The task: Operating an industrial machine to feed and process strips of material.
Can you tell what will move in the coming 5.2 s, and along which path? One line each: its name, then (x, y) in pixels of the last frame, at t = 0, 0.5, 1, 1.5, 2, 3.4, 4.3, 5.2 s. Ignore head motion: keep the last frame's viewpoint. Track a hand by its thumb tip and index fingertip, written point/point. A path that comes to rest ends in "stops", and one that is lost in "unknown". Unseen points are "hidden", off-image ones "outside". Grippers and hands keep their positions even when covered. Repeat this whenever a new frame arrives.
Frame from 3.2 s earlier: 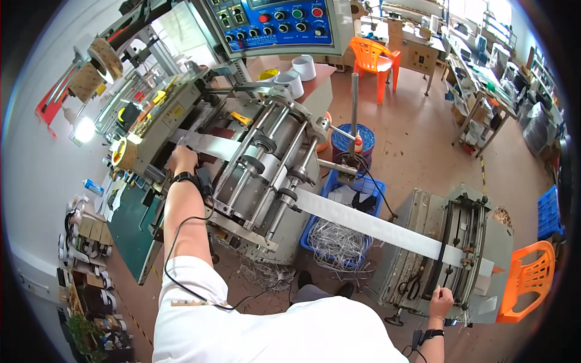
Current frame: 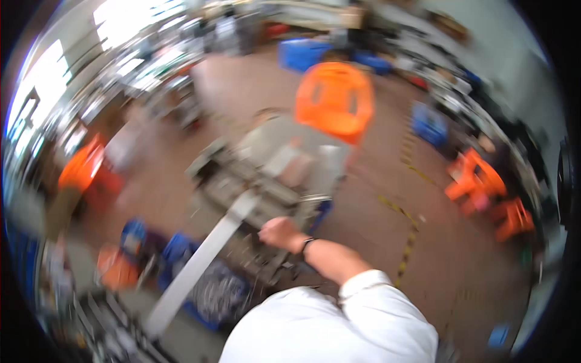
right hand: (264, 235)/(270, 235) (277, 223)/(284, 223) (276, 223)/(284, 223) (232, 284)/(228, 277) (233, 337)/(235, 334) (244, 287)/(240, 282) (240, 292)/(237, 288) (243, 293)/(244, 292)

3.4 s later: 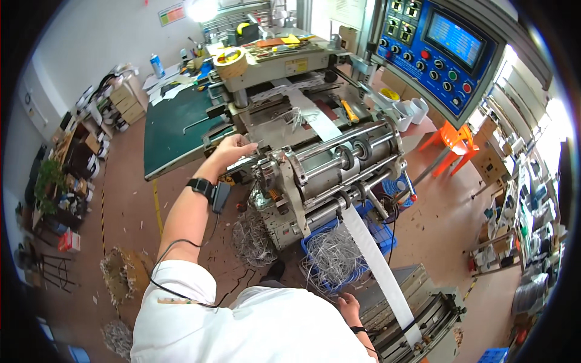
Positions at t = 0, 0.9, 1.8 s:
bunch of translucent scrap trimmings: (298, 118) (298, 118) (273, 112)
left hand: (255, 144)/(249, 147) (265, 137)/(263, 132) (271, 104)/(277, 102)

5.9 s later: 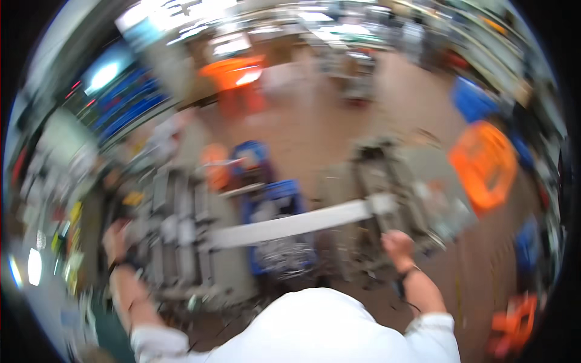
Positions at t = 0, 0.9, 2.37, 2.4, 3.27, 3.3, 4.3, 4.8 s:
bunch of translucent scrap trimmings: hidden (105, 255) hidden hidden (106, 247) (106, 247) (122, 259) (127, 268)
left hand: (127, 224)/(129, 220) (113, 258)/(114, 258) (117, 225)/(111, 218) (117, 228)/(112, 222) (110, 248)/(111, 253) (109, 247)/(110, 252) (120, 235)/(120, 235) (119, 237)/(120, 235)
right hand: (386, 236)/(390, 242) (387, 230)/(392, 234) (382, 236)/(384, 241) (381, 235)/(383, 240) (389, 229)/(394, 234) stops

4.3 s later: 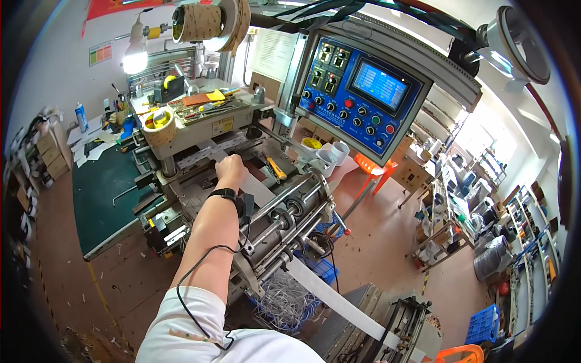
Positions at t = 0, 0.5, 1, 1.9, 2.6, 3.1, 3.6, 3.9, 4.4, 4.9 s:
bunch of translucent scrap trimmings: (214, 179) (207, 188) (205, 182) (192, 182) (203, 187) (205, 194) (225, 179) (237, 171) (208, 154) (224, 160)
left hand: (239, 168)/(237, 166) (235, 166)/(237, 166) (232, 170)/(237, 165) (217, 168)/(214, 166) (240, 155)/(233, 160) (242, 164)/(236, 163) (249, 164)/(243, 163) (238, 166)/(238, 164) (217, 168)/(215, 165) (221, 158)/(211, 157)

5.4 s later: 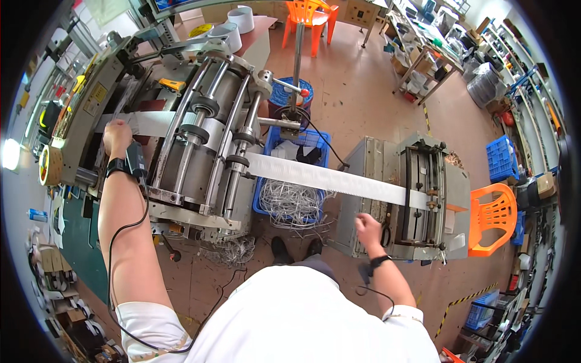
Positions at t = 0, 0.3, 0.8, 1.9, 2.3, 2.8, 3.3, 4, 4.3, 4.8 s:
bunch of translucent scrap trimmings: (131, 123) (137, 120) (141, 121) (149, 118) (152, 119) (150, 118) (154, 119) (131, 124) stops
thin white waste strip: hidden (287, 199) (285, 219) hidden hidden hidden hidden hidden hidden hidden
left hand: (124, 123)/(123, 124) (132, 107)/(125, 124) (128, 93)/(124, 113) (140, 102)/(139, 109) (143, 100)/(141, 113) (140, 100)/(140, 114) (151, 109)/(151, 109) (122, 135)/(119, 136) (120, 123)/(123, 119) (123, 118)/(123, 120)
right hand: (359, 218)/(362, 215) (302, 202)/(301, 200) (300, 242)/(304, 240) unknown

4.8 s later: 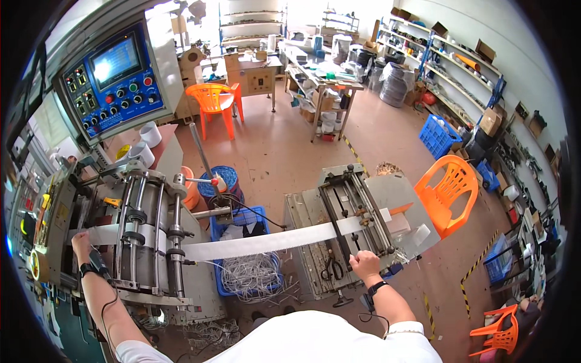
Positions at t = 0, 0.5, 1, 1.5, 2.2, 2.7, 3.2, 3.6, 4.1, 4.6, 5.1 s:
bunch of translucent scrap trimmings: (90, 236) (92, 232) (84, 240) (105, 232) (93, 236) (96, 235) (96, 236) (93, 235) (93, 235) (86, 242) (90, 244)
left hand: (85, 232)/(86, 234) (85, 222)/(82, 225) (86, 228)/(85, 227) (101, 233)/(103, 230) (89, 239)/(88, 237) (88, 230)/(90, 225) (90, 225)/(88, 231) (76, 218)/(82, 227) (74, 233)/(65, 228) (53, 231)/(69, 239) (58, 220)/(77, 240)

